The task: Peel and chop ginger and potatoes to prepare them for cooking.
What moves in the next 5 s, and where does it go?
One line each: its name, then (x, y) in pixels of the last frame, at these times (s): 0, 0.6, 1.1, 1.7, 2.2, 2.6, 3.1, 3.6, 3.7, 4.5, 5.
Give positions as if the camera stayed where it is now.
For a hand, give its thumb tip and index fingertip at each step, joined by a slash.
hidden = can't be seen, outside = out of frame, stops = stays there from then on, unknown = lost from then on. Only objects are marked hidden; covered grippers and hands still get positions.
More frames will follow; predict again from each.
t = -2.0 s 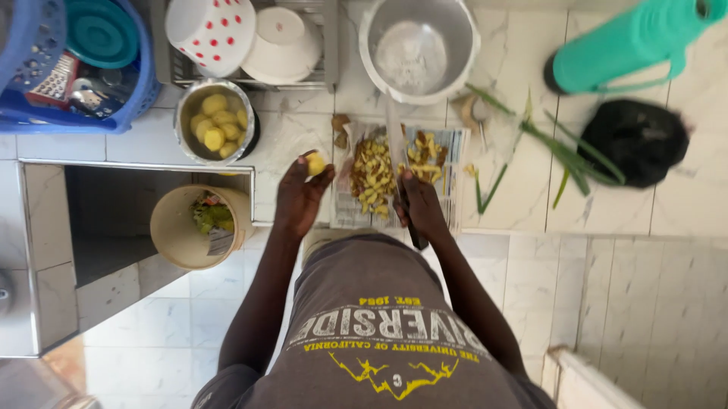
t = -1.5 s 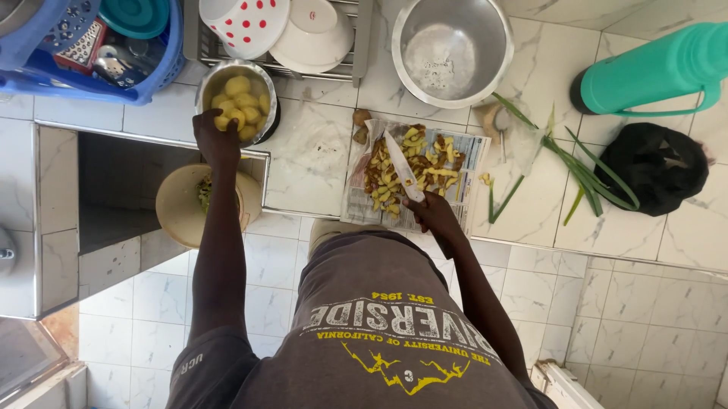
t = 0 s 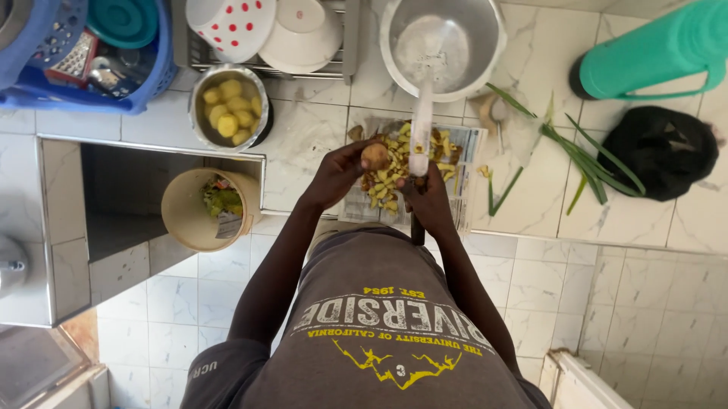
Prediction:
large kitchen knife: (420, 142) (410, 151) (422, 139) (418, 146) (409, 152) (418, 142) (407, 148) (421, 140) (419, 142) (394, 154) (420, 145)
brown-skinned potato: (374, 157) (398, 189) (401, 176) (408, 179) (411, 179) (405, 177) (408, 180) (403, 179) stops
left hand: (372, 162)/(378, 140) (393, 202)/(402, 171) (397, 189)/(401, 157) (410, 197)/(408, 167) (416, 190)/(416, 170) (398, 181)/(406, 156) (403, 179)/(412, 157) (395, 184)/(409, 160) (395, 185)/(408, 160) (396, 190)/(404, 163) (392, 186)/(404, 153)
right hand: (397, 178)/(408, 174) (402, 195)/(415, 197) (397, 201)/(417, 180) (416, 188)/(416, 174) (416, 189)/(412, 179) (404, 200)/(407, 185) (403, 192)/(411, 169) (423, 185)/(415, 193) (410, 194)/(418, 182) (399, 199)/(409, 203) (423, 181)/(409, 203)

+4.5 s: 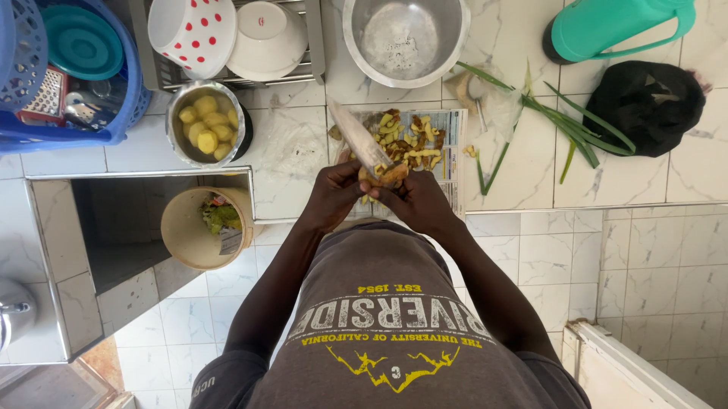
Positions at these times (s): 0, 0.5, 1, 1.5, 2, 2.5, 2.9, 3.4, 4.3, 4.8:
large kitchen knife: (365, 145) (387, 133) (383, 130) (373, 132) (387, 126) (374, 128) (384, 127) (372, 141) (358, 143) (388, 130)
brown-skinned potato: (372, 176) (374, 175) (370, 171) (371, 164) (376, 168) (371, 169) (373, 169) (369, 180) (362, 176) (353, 159)
left hand: (372, 181)/(377, 154) (364, 178)/(374, 143) (370, 174)/(375, 149) (367, 166)/(370, 140) (368, 178)/(375, 148) (370, 182)/(366, 148) (367, 175)/(372, 144) (364, 188)/(368, 161) (364, 183)/(354, 164) (345, 158)/(353, 141)
right hand: (377, 190)/(388, 193) (395, 168)/(386, 193) (379, 184)/(390, 183) (384, 172)/(387, 182) (371, 182)/(387, 177) (380, 183)/(387, 186) (389, 172)/(382, 186) (371, 197)/(377, 180) (372, 180)/(385, 205) (394, 166)/(385, 187)

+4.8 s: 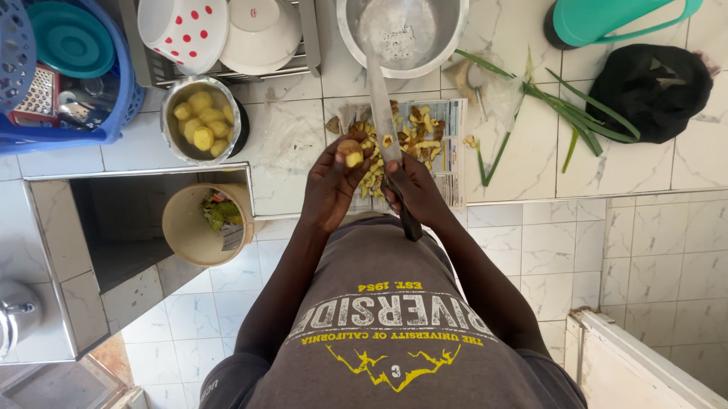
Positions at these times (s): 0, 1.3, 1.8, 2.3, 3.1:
large kitchen knife: (384, 123) (358, 141) (362, 138) (351, 137) (356, 133)
brown-skinned potato: (350, 153) (361, 184) (362, 174) (358, 172) (362, 165)
left hand: (342, 152)/(350, 135) (353, 193)/(367, 166) (363, 185)/(365, 155) (364, 183)/(360, 153) (359, 170)/(358, 142)
right hand: (392, 160)/(383, 181) (370, 196)/(369, 189) (366, 184)/(369, 170) (372, 172)/(369, 178) (365, 175)/(379, 185)

